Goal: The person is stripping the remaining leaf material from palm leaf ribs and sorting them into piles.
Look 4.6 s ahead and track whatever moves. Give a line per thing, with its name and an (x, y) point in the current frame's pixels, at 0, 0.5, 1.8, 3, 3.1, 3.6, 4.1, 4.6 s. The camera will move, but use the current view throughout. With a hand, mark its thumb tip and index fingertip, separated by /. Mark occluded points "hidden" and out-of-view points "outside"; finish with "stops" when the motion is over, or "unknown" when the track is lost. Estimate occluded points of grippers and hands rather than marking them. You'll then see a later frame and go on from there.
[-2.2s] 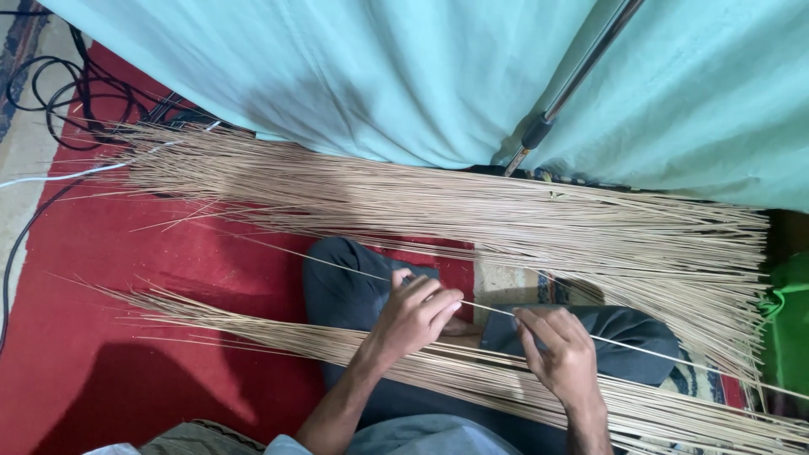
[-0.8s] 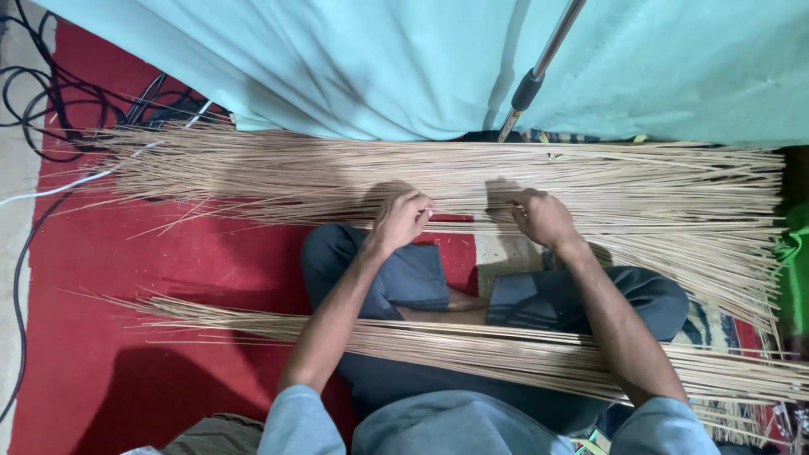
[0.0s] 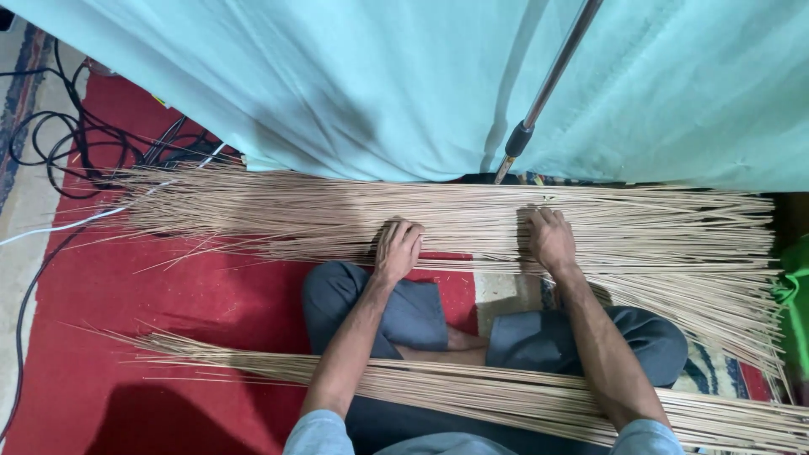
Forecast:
thin palm leaf rib: hidden hidden (483, 279) (464, 300) (459, 305) (455, 303) (462, 307) (453, 299)
left hand: (421, 236)/(423, 231) (418, 237)/(420, 235) (353, 293)/(372, 286) (398, 306)/(404, 296) (429, 309)/(431, 294) (393, 309)/(409, 299) (437, 304)/(454, 297) (415, 300)/(424, 289)
right hand: (528, 226)/(529, 224) (514, 233)/(512, 228) (517, 289)/(522, 263) (494, 304)/(485, 295) (481, 309)/(472, 300) (503, 301)/(496, 297) (486, 305)/(480, 304) (512, 300)/(506, 301)

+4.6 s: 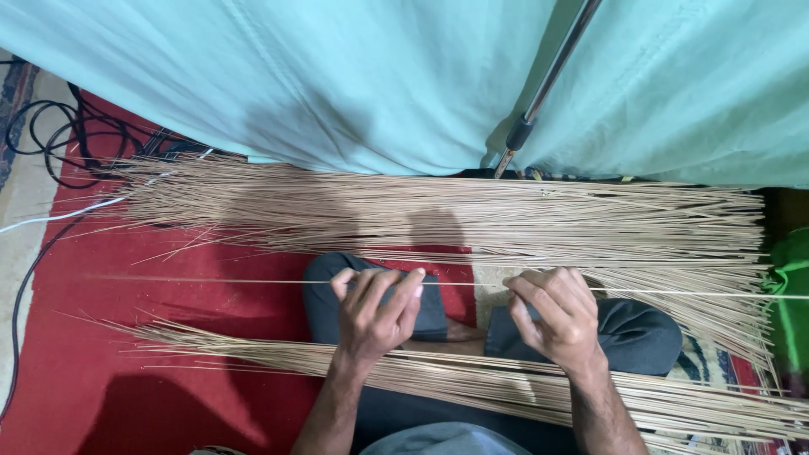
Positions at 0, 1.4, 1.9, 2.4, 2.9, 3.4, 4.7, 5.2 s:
thin palm leaf rib: (455, 284) (425, 278) (373, 283) (350, 284) (329, 288) (337, 284) (406, 286) (463, 299)
left hand: (416, 285)/(426, 273) (410, 279)/(414, 270) (423, 285)/(430, 281) (456, 291)/(462, 284) (460, 298)/(462, 286) (429, 296)/(426, 281) (433, 292)/(433, 281) (457, 299)/(455, 289)
right hand: (514, 286)/(507, 288) (531, 290)/(530, 284) (522, 296)/(522, 287) (495, 307)/(495, 294) (485, 307)/(482, 295) (530, 298)/(524, 288) (530, 298)/(532, 289) (504, 310)/(501, 298)

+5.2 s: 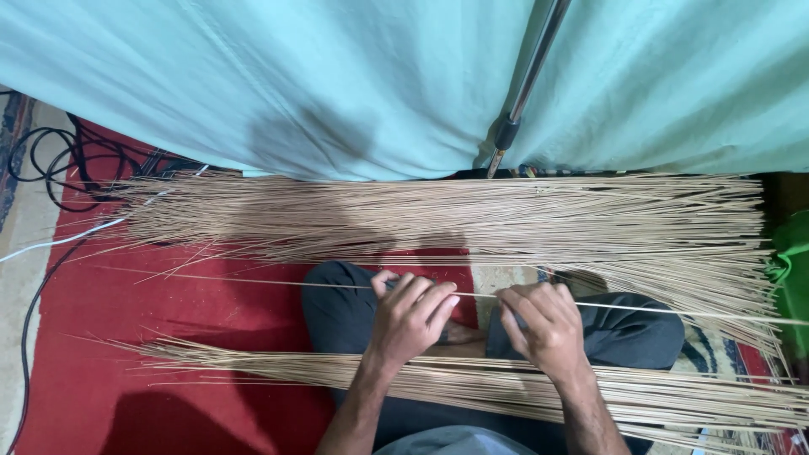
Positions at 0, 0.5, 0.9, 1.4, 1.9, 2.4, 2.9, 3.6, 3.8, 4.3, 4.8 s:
thin palm leaf rib: (461, 294) (487, 303) (487, 295) (481, 358) hidden hidden hidden hidden hidden hidden hidden
thin palm leaf rib: hidden hidden hidden hidden hidden hidden hidden (490, 208) (489, 243) (479, 281) (453, 281)
left hand: (455, 295)/(453, 286) (452, 301)/(453, 297) (413, 296)/(418, 292) (394, 355)/(402, 351) (419, 302)/(424, 296) (419, 222)/(421, 221) (421, 218)/(422, 216) (333, 245)/(344, 235) (342, 262)/(355, 258) (375, 292)/(376, 281) (357, 289)/(363, 288)
right hand: (504, 304)/(499, 292) (506, 309)/(506, 299) (558, 310)/(557, 296) (532, 369)/(529, 361) (539, 303)/(540, 299) (502, 220)/(503, 215) (522, 215)/(517, 212) (615, 190)/(607, 186) (556, 236)/(556, 212) (461, 293)/(454, 279) (481, 281)/(476, 272)

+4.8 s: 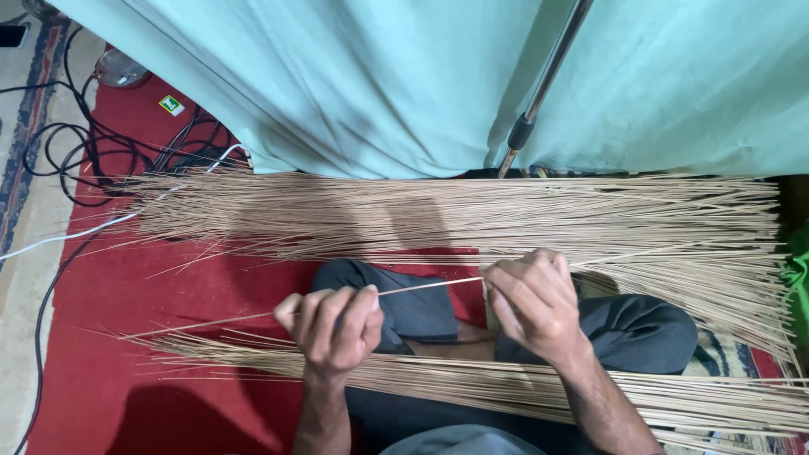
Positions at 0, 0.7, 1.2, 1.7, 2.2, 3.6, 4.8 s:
thin palm leaf rib: (461, 281) (447, 282) (456, 294) (440, 290) (438, 278) (417, 287) (405, 285)
left hand: (366, 288)/(372, 287) (390, 291)/(388, 283) (447, 294)/(450, 288) (453, 297)/(457, 284) (403, 282)/(403, 275) (437, 288)/(430, 274) (450, 287)/(446, 278)
right hand: (489, 281)/(485, 271) (505, 283)/(499, 278) (475, 294)/(468, 293) (485, 288)/(480, 287) (523, 273)/(521, 270) (498, 286)/(499, 278) (519, 282)/(515, 279)

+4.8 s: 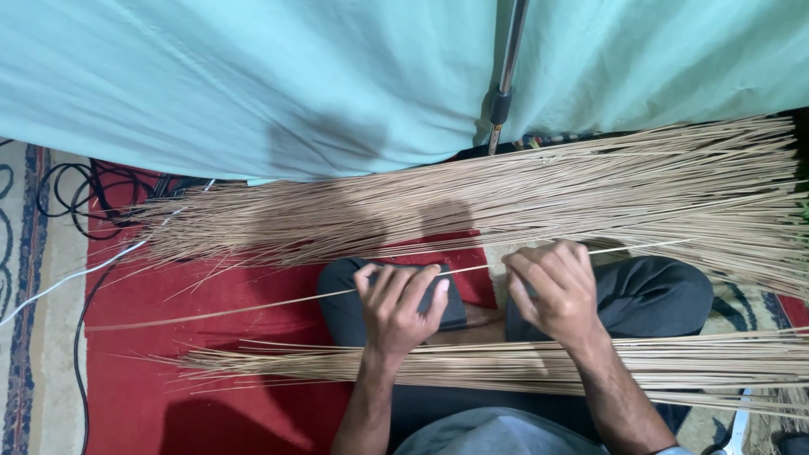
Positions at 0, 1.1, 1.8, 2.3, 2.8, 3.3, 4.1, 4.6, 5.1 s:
thin palm leaf rib: (398, 281) (476, 283) (505, 326) (497, 335) hidden hidden hidden hidden hidden
thin palm leaf rib: hidden hidden hidden hidden hidden hidden (485, 179) (478, 236) (470, 278)
left hand: (443, 279)/(438, 270) (458, 285)/(452, 281) (406, 336)/(406, 329) (411, 349)/(410, 340) (427, 262)/(430, 255) (426, 219)/(427, 218) (385, 210)/(388, 199) (335, 259)/(343, 253) (370, 282)/(376, 273)
right hand: (514, 265)/(509, 262) (490, 283)/(489, 280) (518, 330)/(513, 325) (511, 343)/(514, 343) (521, 255)/(519, 252) (503, 208)/(502, 203) (573, 170)/(554, 172) (565, 217)/(560, 202) (457, 285)/(453, 276)

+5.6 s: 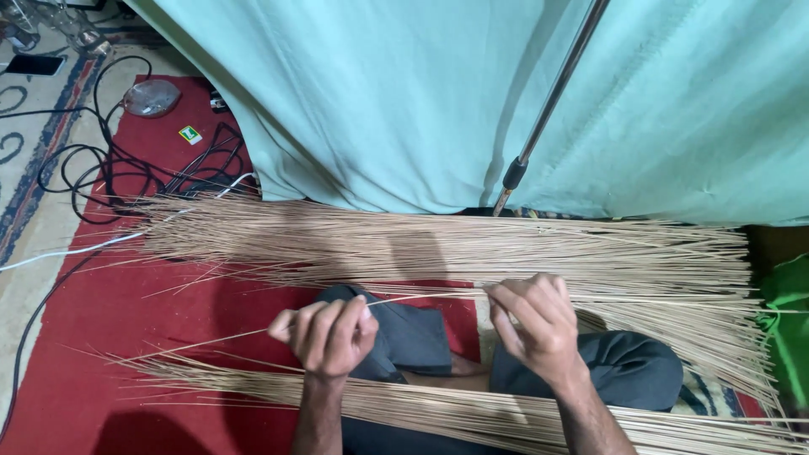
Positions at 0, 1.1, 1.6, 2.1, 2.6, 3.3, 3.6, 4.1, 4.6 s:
thin palm leaf rib: (455, 294) (448, 307) (444, 296) (419, 306) (364, 312) (335, 313) (324, 312) (333, 312) (360, 305)
left hand: (358, 301)/(360, 297) (455, 311)/(453, 299) (402, 295)/(403, 293) (438, 300)/(439, 302) (463, 306)/(463, 303) (459, 306)/(459, 306) (433, 301)/(429, 296) (451, 305)/(451, 301) (462, 304)/(458, 299)
right hand: (493, 299)/(489, 288) (486, 310)/(482, 302) (525, 296)/(521, 288) (495, 312)/(490, 299) (473, 316)/(474, 307) (474, 320)/(473, 307) (508, 306)/(507, 295) (487, 318)/(485, 303) (507, 306)/(504, 302)

